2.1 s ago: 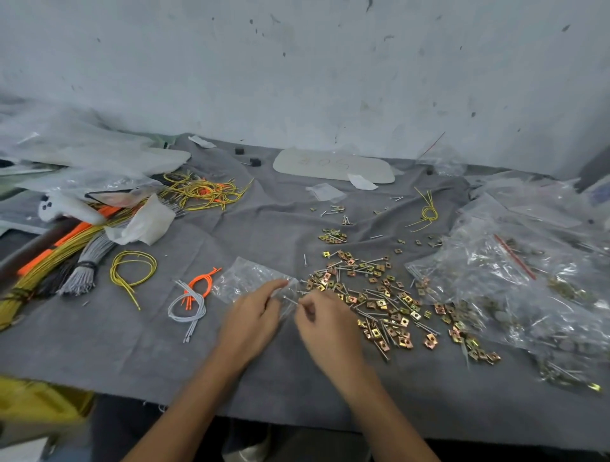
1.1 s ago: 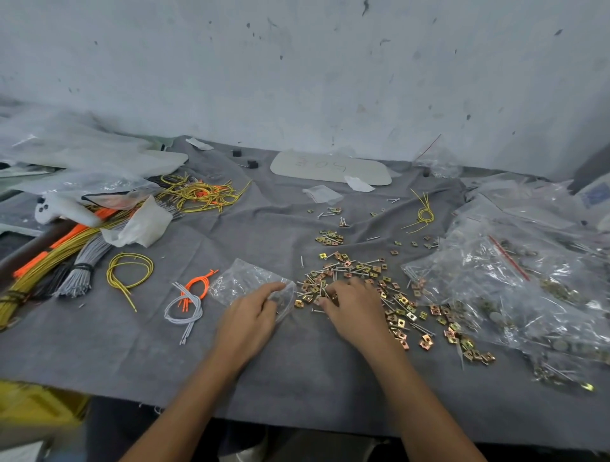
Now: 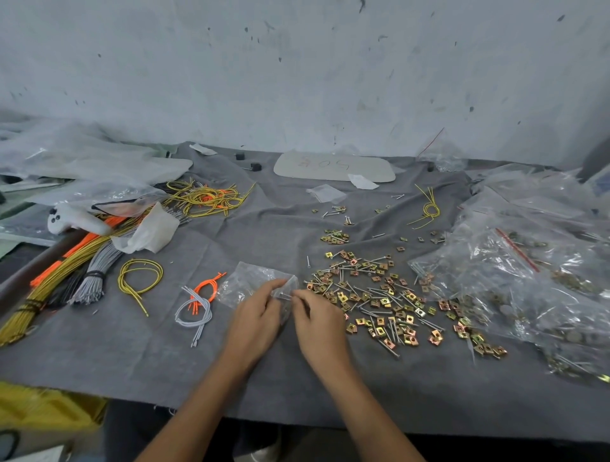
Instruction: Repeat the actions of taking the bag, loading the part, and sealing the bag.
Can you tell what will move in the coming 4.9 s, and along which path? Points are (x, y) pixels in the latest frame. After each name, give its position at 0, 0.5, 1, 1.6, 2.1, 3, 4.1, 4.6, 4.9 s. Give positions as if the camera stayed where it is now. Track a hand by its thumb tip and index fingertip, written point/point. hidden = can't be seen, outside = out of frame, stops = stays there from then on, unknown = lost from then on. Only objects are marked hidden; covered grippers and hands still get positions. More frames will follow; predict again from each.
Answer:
right hand: (297, 297)/(291, 293) (300, 298)/(294, 294) (293, 316)/(282, 306) (338, 272)/(350, 279) (348, 267)/(360, 274) (285, 298)/(284, 298) (326, 268)/(327, 272) (339, 277)/(340, 282) (316, 272)/(316, 280)

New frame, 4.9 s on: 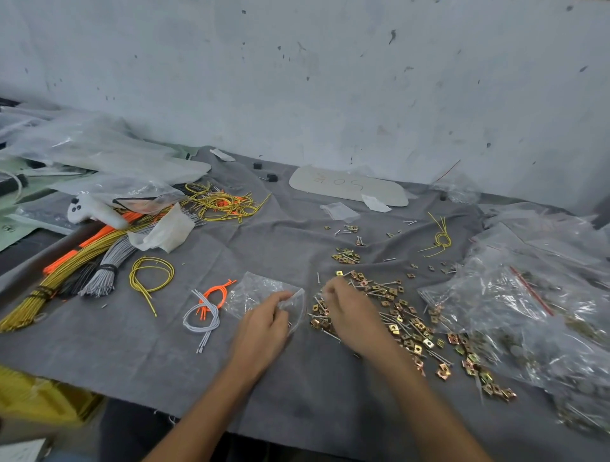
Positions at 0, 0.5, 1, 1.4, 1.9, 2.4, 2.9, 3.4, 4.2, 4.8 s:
right hand: (328, 291)/(328, 299) (290, 308)/(288, 306) (359, 272)/(358, 278) (353, 276)/(352, 281) (365, 265)/(362, 268) (294, 321)/(298, 316) (371, 286)/(360, 284) (360, 281)/(363, 287) (311, 314)/(308, 310) (294, 316)/(288, 303)

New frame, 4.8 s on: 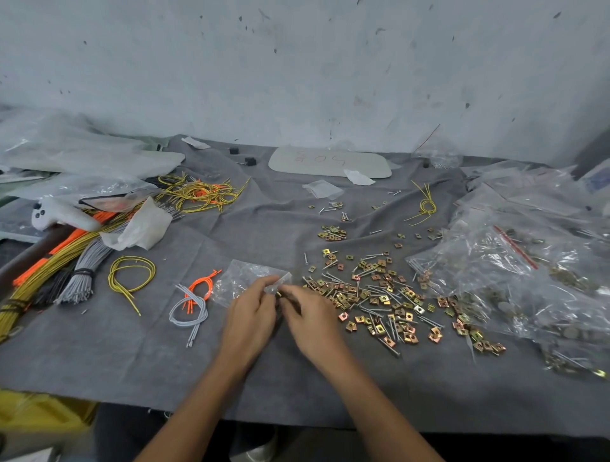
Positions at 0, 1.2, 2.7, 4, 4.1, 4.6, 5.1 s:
right hand: (283, 299)/(276, 287) (279, 299)/(284, 293) (342, 257)/(337, 256) (334, 260)/(327, 260) (345, 255)/(337, 251) (344, 259)/(343, 256) (299, 291)/(293, 287)

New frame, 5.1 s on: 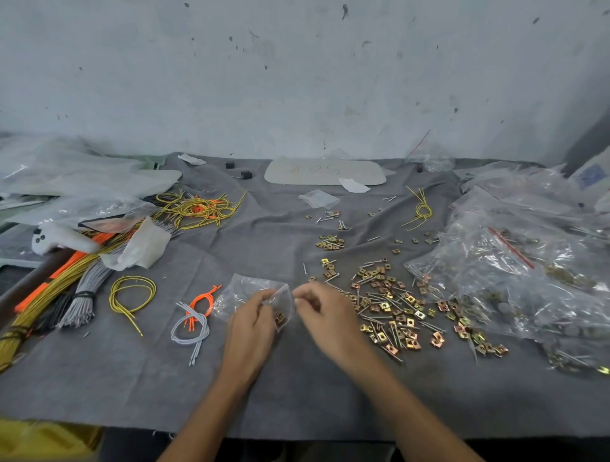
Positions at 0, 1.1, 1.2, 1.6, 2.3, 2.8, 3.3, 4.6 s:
small clear zip bag: (253, 301) (252, 300) (259, 303) (260, 304) (262, 304) (294, 310) (323, 328) (385, 263)
left hand: (268, 307)/(282, 293) (252, 300)/(270, 291) (240, 299)/(259, 289) (237, 302)/(248, 303) (270, 333)/(271, 335) (263, 315)/(264, 308) (291, 285)/(295, 286) (302, 308)/(307, 282)
right hand: (299, 303)/(293, 300) (332, 281)/(333, 288) (332, 283)/(334, 288) (330, 284)/(332, 287) (304, 318)/(278, 302) (300, 280)/(295, 291) (354, 279)/(342, 284) (421, 222)/(422, 238)

